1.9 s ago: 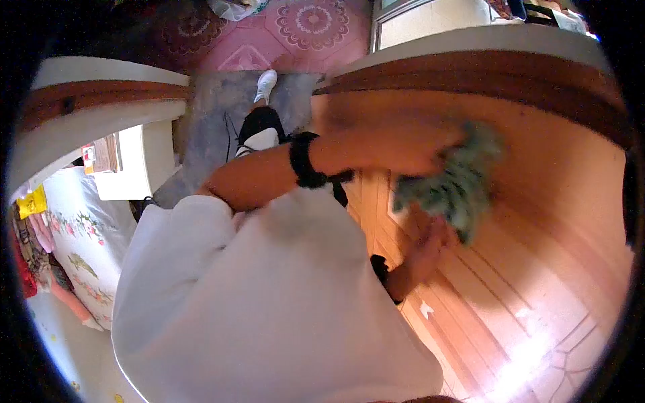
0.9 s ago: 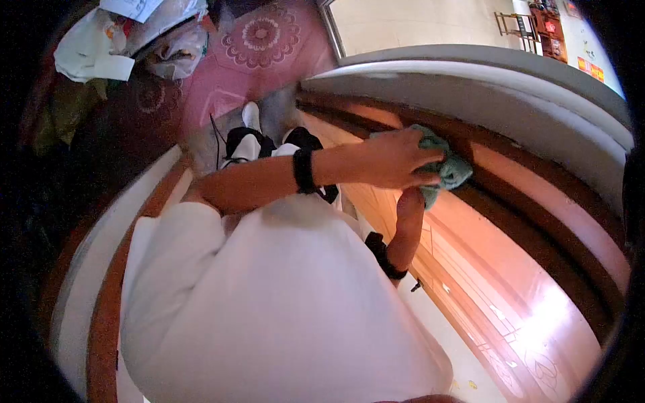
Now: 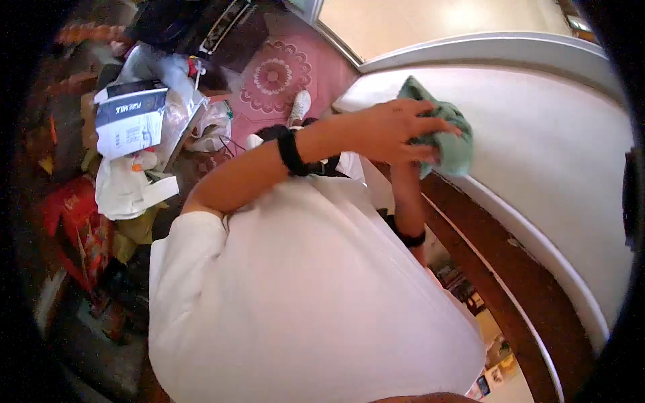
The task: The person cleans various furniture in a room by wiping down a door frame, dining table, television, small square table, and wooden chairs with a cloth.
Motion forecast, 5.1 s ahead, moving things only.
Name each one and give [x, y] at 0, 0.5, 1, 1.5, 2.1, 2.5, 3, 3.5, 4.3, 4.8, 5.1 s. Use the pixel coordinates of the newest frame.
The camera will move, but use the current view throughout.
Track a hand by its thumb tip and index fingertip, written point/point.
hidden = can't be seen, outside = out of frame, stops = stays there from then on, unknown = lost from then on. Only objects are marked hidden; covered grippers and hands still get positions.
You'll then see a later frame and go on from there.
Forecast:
green cleaning cloth: [443, 136] [435, 150] [505, 187] [494, 217] [468, 220] [452, 273] [448, 249] [458, 272] [436, 219] [457, 210] [442, 165]
left hand: [431, 160]/[454, 135] [426, 151]/[447, 138] [486, 178]/[516, 168] [469, 211]/[501, 208] [459, 215]/[482, 203] [470, 265]/[498, 279] [479, 249]/[492, 252] [498, 270]/[500, 267] [481, 211]/[482, 220] [468, 198]/[463, 203] [469, 179]/[462, 183]
right hand: [387, 131]/[388, 120] [372, 143]/[382, 129] [480, 184]/[490, 191] [474, 198]/[485, 204] [447, 218]/[449, 222] [413, 257]/[421, 270] [408, 213]/[423, 224] [413, 265]/[420, 272] [393, 203]/[393, 216] [388, 177]/[382, 190] [427, 141]/[423, 141]

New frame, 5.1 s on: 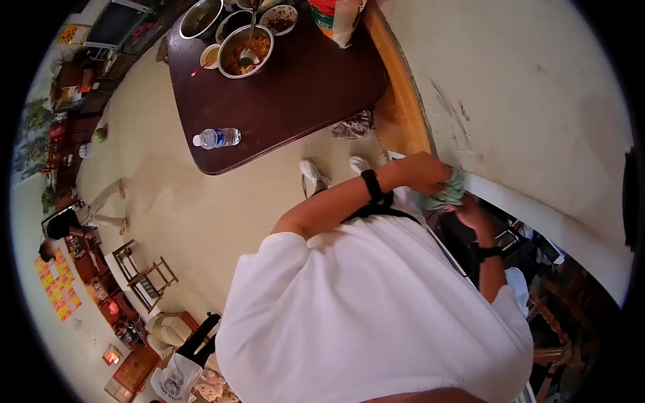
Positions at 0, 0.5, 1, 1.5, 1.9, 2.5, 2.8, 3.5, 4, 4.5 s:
green cleaning cloth: [446, 190] [324, 129] [323, 91] [277, 109] [356, 70] [231, 147] [231, 157] [353, 64] [339, 73] [224, 102]
clear water bottle with blue label: [218, 138] [218, 138] [218, 138] [220, 137] [229, 144] [241, 213] [246, 236] [226, 186] [200, 177] [195, 215]
left hand: [439, 192]/[438, 179] [314, 134]/[313, 138] [187, 154]/[184, 146] [213, 143]/[204, 131] [230, 164]/[213, 148] [245, 218]/[238, 218] [246, 233]/[246, 236] [235, 192]/[213, 192] [201, 190]/[186, 188] [196, 223]/[186, 224]
right hand: [448, 205]/[445, 198] [328, 153]/[332, 134] [320, 108]/[325, 89] [292, 120]/[275, 110] [354, 87]/[358, 71] [246, 161]/[233, 151] [245, 168]/[232, 165] [347, 75]/[360, 67] [329, 81]/[345, 76] [223, 113]/[226, 98]

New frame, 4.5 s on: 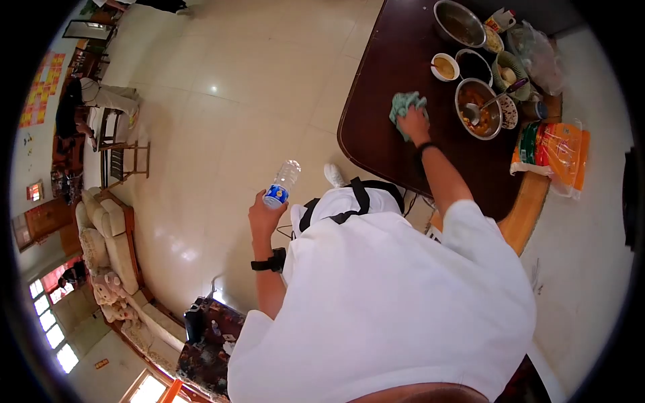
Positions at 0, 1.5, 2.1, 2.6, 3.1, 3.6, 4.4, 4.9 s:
green cleaning cloth: [406, 109] [430, 157] [479, 186] [505, 183] [486, 217] [386, 207] [350, 86] [356, 63]
clear water bottle with blue label: [281, 185] [359, 185] [405, 181] [427, 174] [433, 174] [426, 172] stops
left hand: [287, 204]/[265, 190] [345, 203]/[355, 176] [393, 199]/[406, 170] [426, 190]/[438, 160] [434, 191]/[450, 168] [415, 186]/[424, 151] [319, 122]/[334, 93] [323, 68]/[353, 60]
right hand: [398, 117]/[409, 106] [427, 174]/[430, 159] [462, 195]/[473, 188] [495, 188]/[505, 185] [471, 223]/[485, 219] [382, 222]/[394, 201] [341, 96]/[361, 84] [348, 68]/[359, 55]

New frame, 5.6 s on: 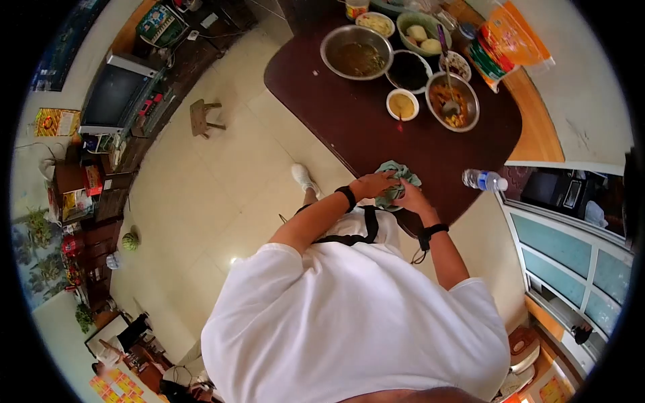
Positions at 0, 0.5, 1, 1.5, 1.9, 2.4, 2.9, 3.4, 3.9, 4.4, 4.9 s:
green cleaning cloth: [396, 181] [312, 109] [274, 73] [246, 68] [211, 57] [152, 35] [112, 54] [99, 69] [99, 68] [97, 75] [89, 94]
left hand: [384, 197]/[399, 180] [296, 122]/[311, 107] [262, 99]/[268, 68] [239, 73]/[241, 65] [199, 62]/[203, 65] [145, 39]/[145, 44] [109, 60]/[105, 64] [105, 70]/[103, 75] [104, 69]/[98, 71] [98, 78]/[95, 81] [91, 97]/[90, 102]
right hand: [392, 200]/[399, 174] [308, 129]/[319, 104] [276, 86]/[279, 68] [259, 70]/[259, 63] [211, 52]/[216, 44] [164, 28]/[163, 27] [123, 35]/[121, 36] [104, 61]/[100, 61] [105, 61]/[100, 61] [107, 68]/[100, 68] [96, 90]/[88, 89]

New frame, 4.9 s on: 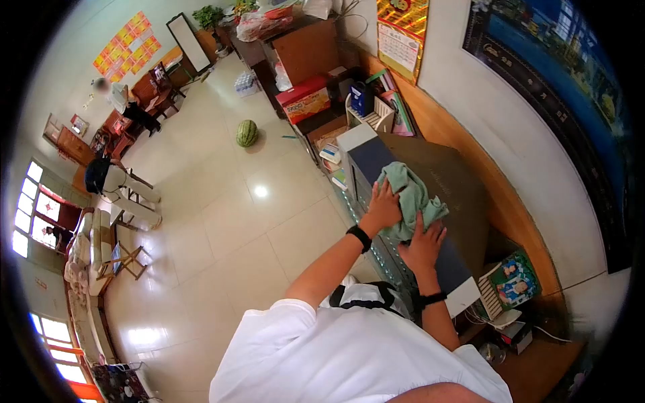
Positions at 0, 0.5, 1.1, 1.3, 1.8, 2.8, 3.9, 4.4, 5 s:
green cleaning cloth: [411, 199] [382, 197] [365, 184] [374, 202] [362, 181] [346, 151] [255, 107] [227, 69] [242, 73]
left hand: [401, 205]/[396, 190] [370, 218]/[375, 206] [87, 311]/[58, 322] [91, 295]/[63, 304] [107, 254]/[73, 250] [138, 107]/[120, 99] [153, 58]/[146, 55] [223, 69]/[223, 61] [235, 82]/[237, 81]
right hand: [401, 244]/[420, 212] [378, 229]/[406, 197] [374, 199]/[385, 172] [386, 202]/[388, 182] [375, 194]/[375, 171] [350, 163]/[364, 138] [257, 109]/[260, 99] [229, 72]/[235, 67] [242, 67]/[246, 61]

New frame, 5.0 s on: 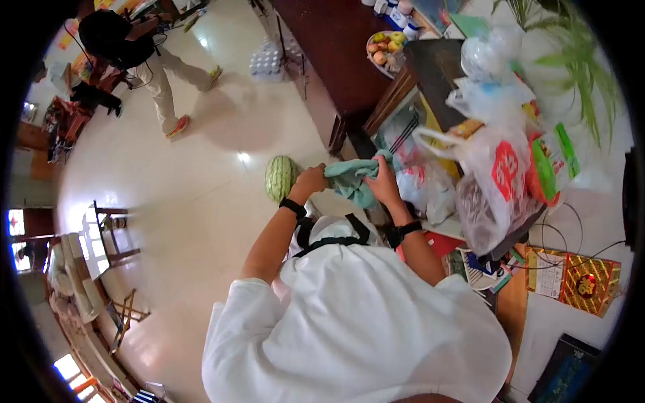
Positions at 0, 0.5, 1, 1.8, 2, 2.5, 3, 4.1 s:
green cleaning cloth: [353, 177] [349, 121] [330, 76] [324, 57] [322, 58] [324, 36] [307, 25] [287, 11]
left hand: [326, 182]/[323, 169] [350, 125]/[353, 128] [314, 89]/[314, 72] [333, 63]/[337, 60] [326, 64]/[339, 58] [322, 40]/[333, 33] [295, 32]/[303, 23] [280, 17]/[285, 11]
right hand: [364, 176]/[374, 160] [351, 132]/[366, 115] [321, 99]/[339, 78] [340, 69]/[345, 70] [345, 65]/[352, 67] [321, 44]/[335, 43] [309, 28]/[317, 29] [286, 14]/[293, 13]

